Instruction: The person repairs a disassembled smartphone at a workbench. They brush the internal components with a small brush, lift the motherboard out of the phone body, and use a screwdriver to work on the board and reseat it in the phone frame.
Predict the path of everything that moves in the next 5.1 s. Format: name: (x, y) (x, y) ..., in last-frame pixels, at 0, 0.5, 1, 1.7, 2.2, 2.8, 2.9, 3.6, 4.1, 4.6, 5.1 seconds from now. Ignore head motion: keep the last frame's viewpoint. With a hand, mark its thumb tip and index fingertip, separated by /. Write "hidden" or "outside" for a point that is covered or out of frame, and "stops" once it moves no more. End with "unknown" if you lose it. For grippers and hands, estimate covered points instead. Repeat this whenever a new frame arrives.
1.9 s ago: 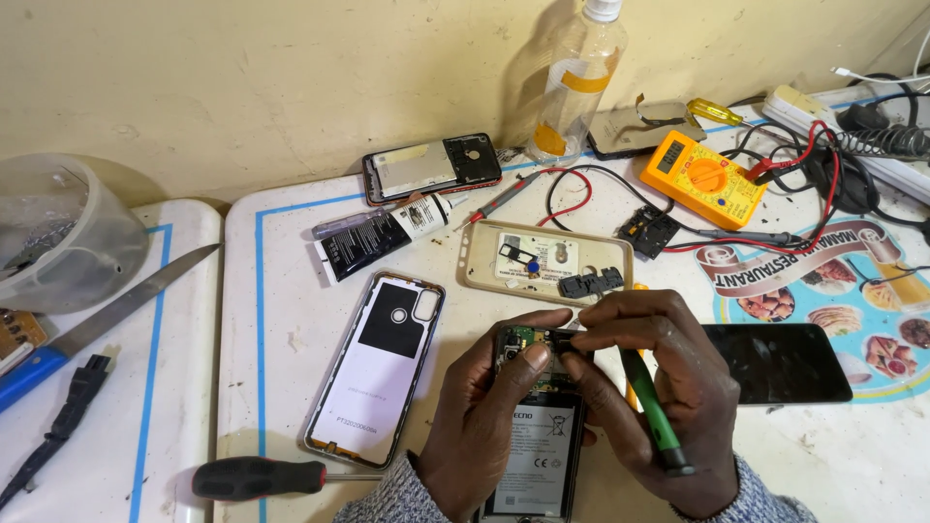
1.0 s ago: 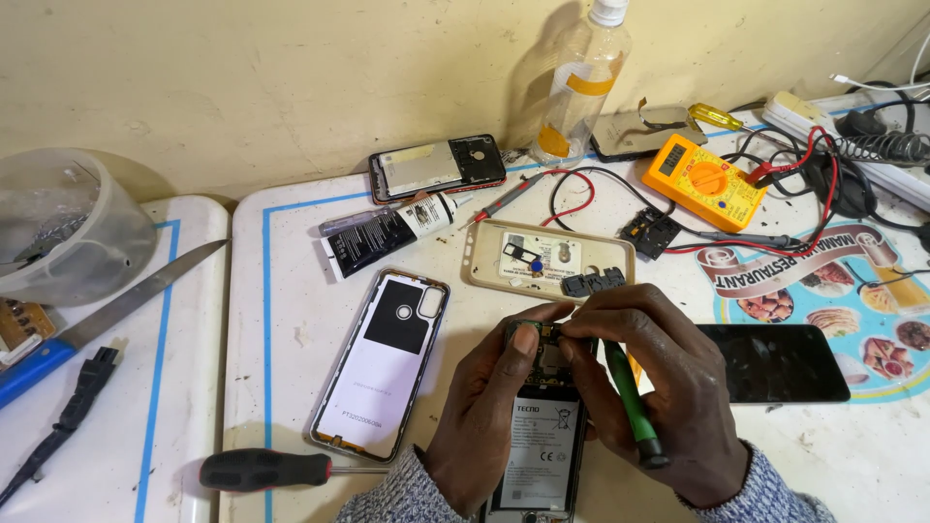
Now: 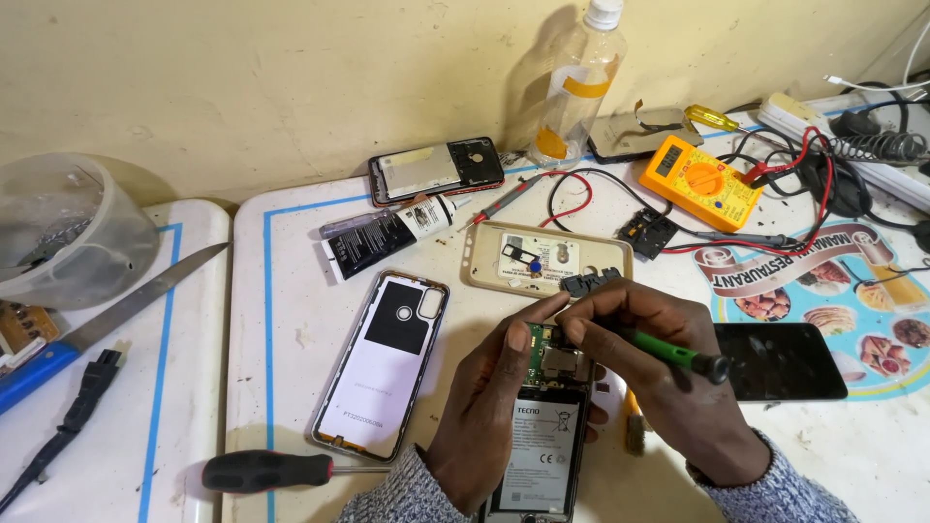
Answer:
opened Tecno phone body with battery: (541, 429) (536, 429) (538, 424) (529, 419) (518, 415) (523, 423) stops
green phone motherboard: (551, 356) (544, 356) (545, 351) (529, 344) (511, 336) (561, 315) (559, 320) (542, 329) (541, 304) (551, 303) (553, 301)
green-handled precision screwdriver: (654, 346) (628, 345) (639, 362) (608, 360) (601, 370) (677, 328) (673, 327) (611, 363) (651, 367) (657, 345) (662, 342)
left hand: (524, 325)/(567, 293) (526, 329)/(556, 283) (517, 322)/(562, 292) (489, 313)/(547, 285) (461, 305)/(530, 279) (516, 330)/(501, 296) (542, 340)/(522, 315) (517, 324)/(511, 331) (514, 327)/(524, 312) (530, 328)/(538, 314) (538, 331)/(538, 330)
right hand: (566, 327)/(564, 324) (560, 327)/(568, 333) (565, 339)/(555, 325) (553, 329)/(545, 330) (554, 329)/(536, 334) (585, 297)/(593, 285) (580, 304)/(589, 293) (531, 373)/(562, 317) (580, 326)/(572, 305) (589, 317)/(572, 314) (588, 315)/(569, 319)

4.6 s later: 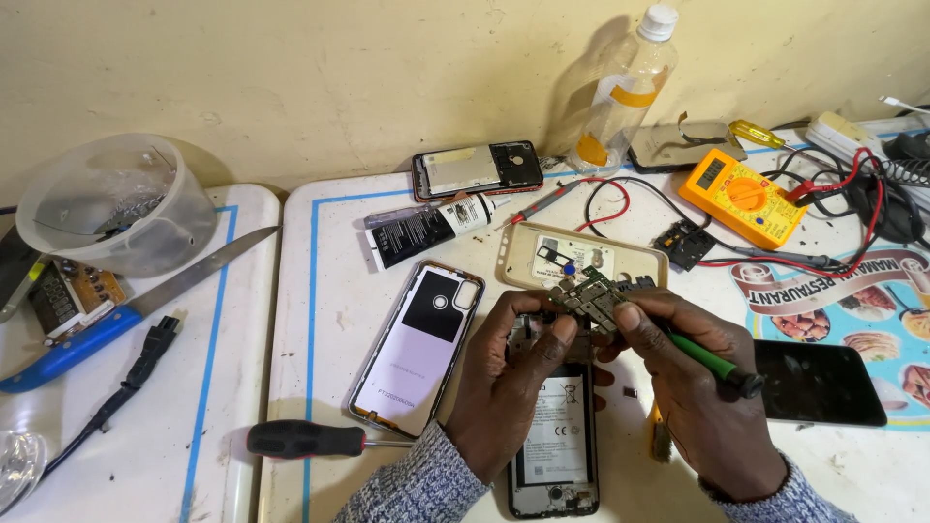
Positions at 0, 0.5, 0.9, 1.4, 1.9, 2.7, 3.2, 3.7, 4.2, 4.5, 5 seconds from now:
green phone motherboard: (589, 301) (591, 300) (591, 301) (611, 292) (551, 332) (551, 337) (548, 334) (546, 336) (548, 335) stops
green-handled precision screwdriver: (692, 350) (697, 347) (691, 339) (701, 347) (642, 383) (627, 392) (617, 393) (611, 398) (624, 403) (632, 389) (639, 389)
left hand: (568, 321)/(575, 311) (576, 325)/(574, 325) (576, 341)/(569, 324) (565, 341)/(557, 302) (530, 344)/(558, 305) (543, 387)/(565, 301) (553, 388)/(563, 301) (551, 385)/(562, 304) (550, 384)/(562, 307) (548, 359)/(565, 298) (552, 354)/(562, 290)
right hand: (624, 318)/(607, 315) (624, 316)/(603, 320) (623, 316)/(607, 315) (627, 320)/(636, 296) (595, 351)/(586, 343) (597, 394)/(569, 317) (578, 371)/(566, 314) (579, 398)/(561, 319) (593, 410)/(559, 320) (587, 360)/(564, 317) (591, 364)/(559, 310)

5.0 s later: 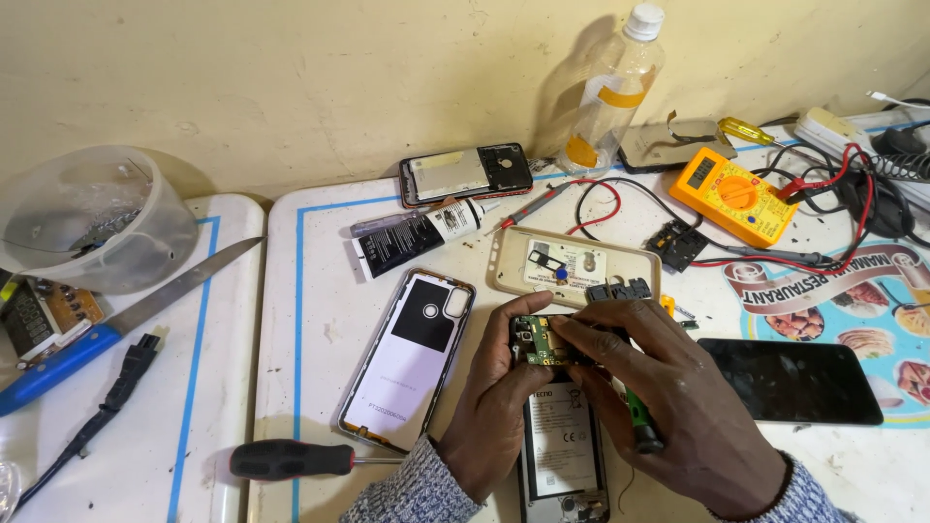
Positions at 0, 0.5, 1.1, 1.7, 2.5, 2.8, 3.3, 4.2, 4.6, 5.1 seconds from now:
green phone motherboard: (546, 341) (547, 343) (555, 347) (550, 343) (548, 342) (552, 345) (556, 350) (560, 360) (562, 364) (573, 342)
green-handled precision screwdriver: (634, 400) (625, 404) (630, 403) (644, 398) (664, 395) (660, 378) (664, 377) (667, 368) (659, 385) (693, 363)
left hand: (544, 365)/(553, 297) (544, 384)/(554, 298) (548, 385)/(557, 296) (556, 360)/(562, 300) (546, 351)/(549, 293) (555, 366)/(562, 301) (555, 343)/(568, 305) (587, 414)/(575, 310) (572, 417)/(569, 311) (575, 420)/(574, 307)
right hand: (584, 374)/(550, 319) (598, 384)/(549, 323) (604, 386)/(555, 330) (605, 381)/(557, 327) (598, 387)/(597, 359) (587, 371)/(576, 313) (587, 373)/(574, 318) (590, 396)/(599, 341) (585, 398)/(591, 355) (618, 351)/(621, 328)

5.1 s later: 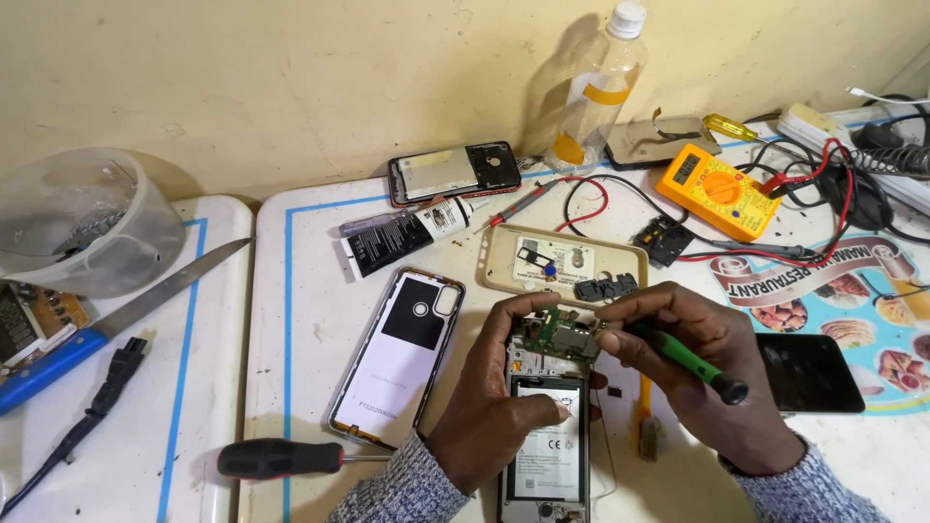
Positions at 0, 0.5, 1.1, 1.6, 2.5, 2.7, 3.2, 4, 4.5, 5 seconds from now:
opened Tecno phone body with battery: (546, 426) (546, 428) (546, 428) (544, 426) (562, 423) (565, 427) stops
green phone motherboard: (559, 336) (550, 350) (548, 351) (547, 350) (553, 348) (554, 350) (558, 355) stops
green-handled precision screwdriver: (677, 353) (671, 339) (674, 341) (669, 361) (664, 347) (659, 349) (712, 309) (674, 311) stops
left hand: (562, 411)/(560, 301) (561, 413)/(562, 305) (558, 415)/(562, 305) (529, 328)/(556, 294) (546, 346)/(568, 316) (550, 347)/(570, 320) (555, 347)/(556, 315) (556, 346)/(556, 335) stops
right hand: (604, 343)/(606, 321) (592, 339)/(596, 328) (587, 341)/(590, 328) (580, 338)/(575, 318) (581, 337)/(585, 313) (579, 340)/(580, 316) (651, 300)/(631, 267) (615, 319)/(609, 314) stops

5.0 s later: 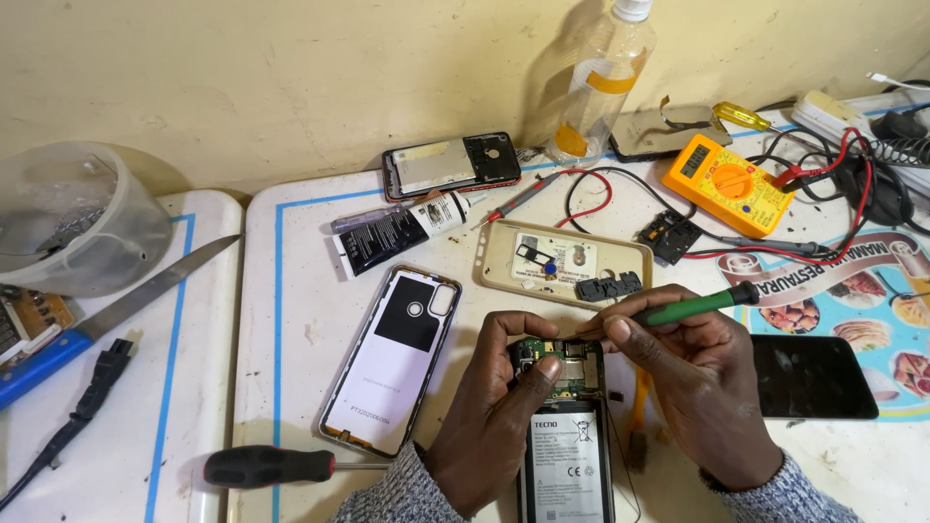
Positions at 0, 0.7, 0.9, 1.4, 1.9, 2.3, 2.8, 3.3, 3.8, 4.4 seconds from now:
opened Tecno phone body with battery: (562, 443) (561, 450) (560, 452) (559, 452) (561, 453) (564, 451) (564, 456) (571, 457) (536, 429) (482, 430)
green phone motherboard: (557, 369) (556, 375) (557, 377) (556, 378) (559, 380) (562, 378) (550, 380) (573, 388) (538, 369) hidden
green-handled precision screwdriver: (680, 309) (677, 317) (678, 318) (679, 320) (675, 312) (704, 308) (653, 376) (687, 370) (709, 407) hidden
left hand: (554, 355)/(554, 338) (553, 356)/(554, 343) (552, 358)/(548, 350) (554, 359)/(551, 349) (562, 367)/(554, 351) (568, 369)/(557, 346) (572, 374)/(557, 341) (575, 382)/(569, 344) (525, 341)/(537, 330) (479, 352)/(533, 365)
right hand: (614, 325)/(609, 317) (611, 333)/(606, 322) (611, 333)/(603, 330) (613, 334)/(608, 329) (606, 331)/(607, 324) (637, 314)/(631, 303) (567, 358)/(575, 362) (591, 339)/(586, 361) (613, 370)/(577, 358) (495, 455)/(507, 419)

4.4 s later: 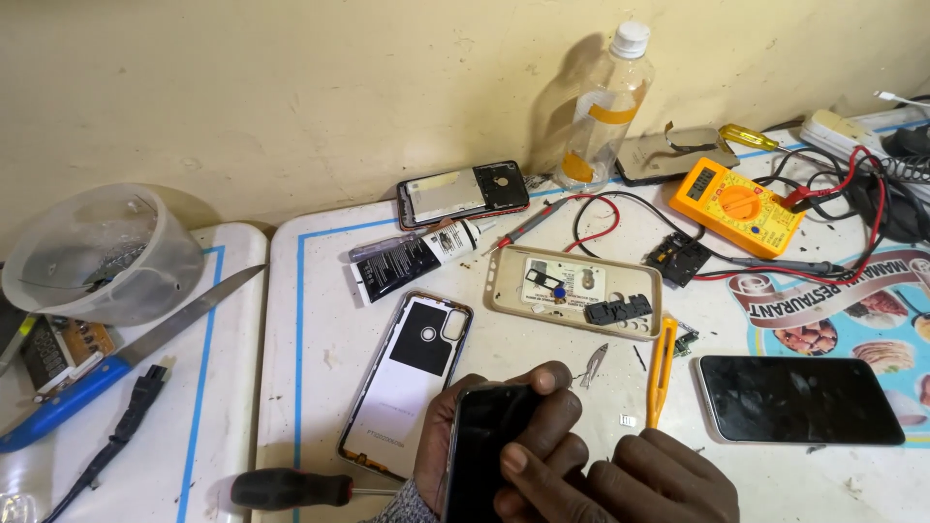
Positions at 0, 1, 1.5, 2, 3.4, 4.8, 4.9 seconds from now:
opened Tecno phone body with battery: (490, 456) (551, 473) (569, 466) (559, 475) (523, 458) (555, 463) (555, 464)
green phone motherboard: hidden (554, 401) (568, 390) (558, 400) (531, 379) (569, 409) (568, 410)
green-handled precision screwdriver: hidden (708, 413) (716, 396) (719, 405) (677, 387) (770, 341) (767, 341)
left hand: (486, 380)/(538, 392) (551, 379)/(530, 369) (524, 346)/(558, 380) (548, 367)/(542, 408) (528, 350)/(497, 404) (558, 369)/(580, 379) (555, 372)/(598, 373)
right hand: (503, 480)/(513, 445) (593, 378)/(575, 369) (608, 361)/(592, 357) (610, 371)/(588, 348) (679, 377)/(637, 348) (724, 343)/(703, 356) (718, 345)/(702, 360)

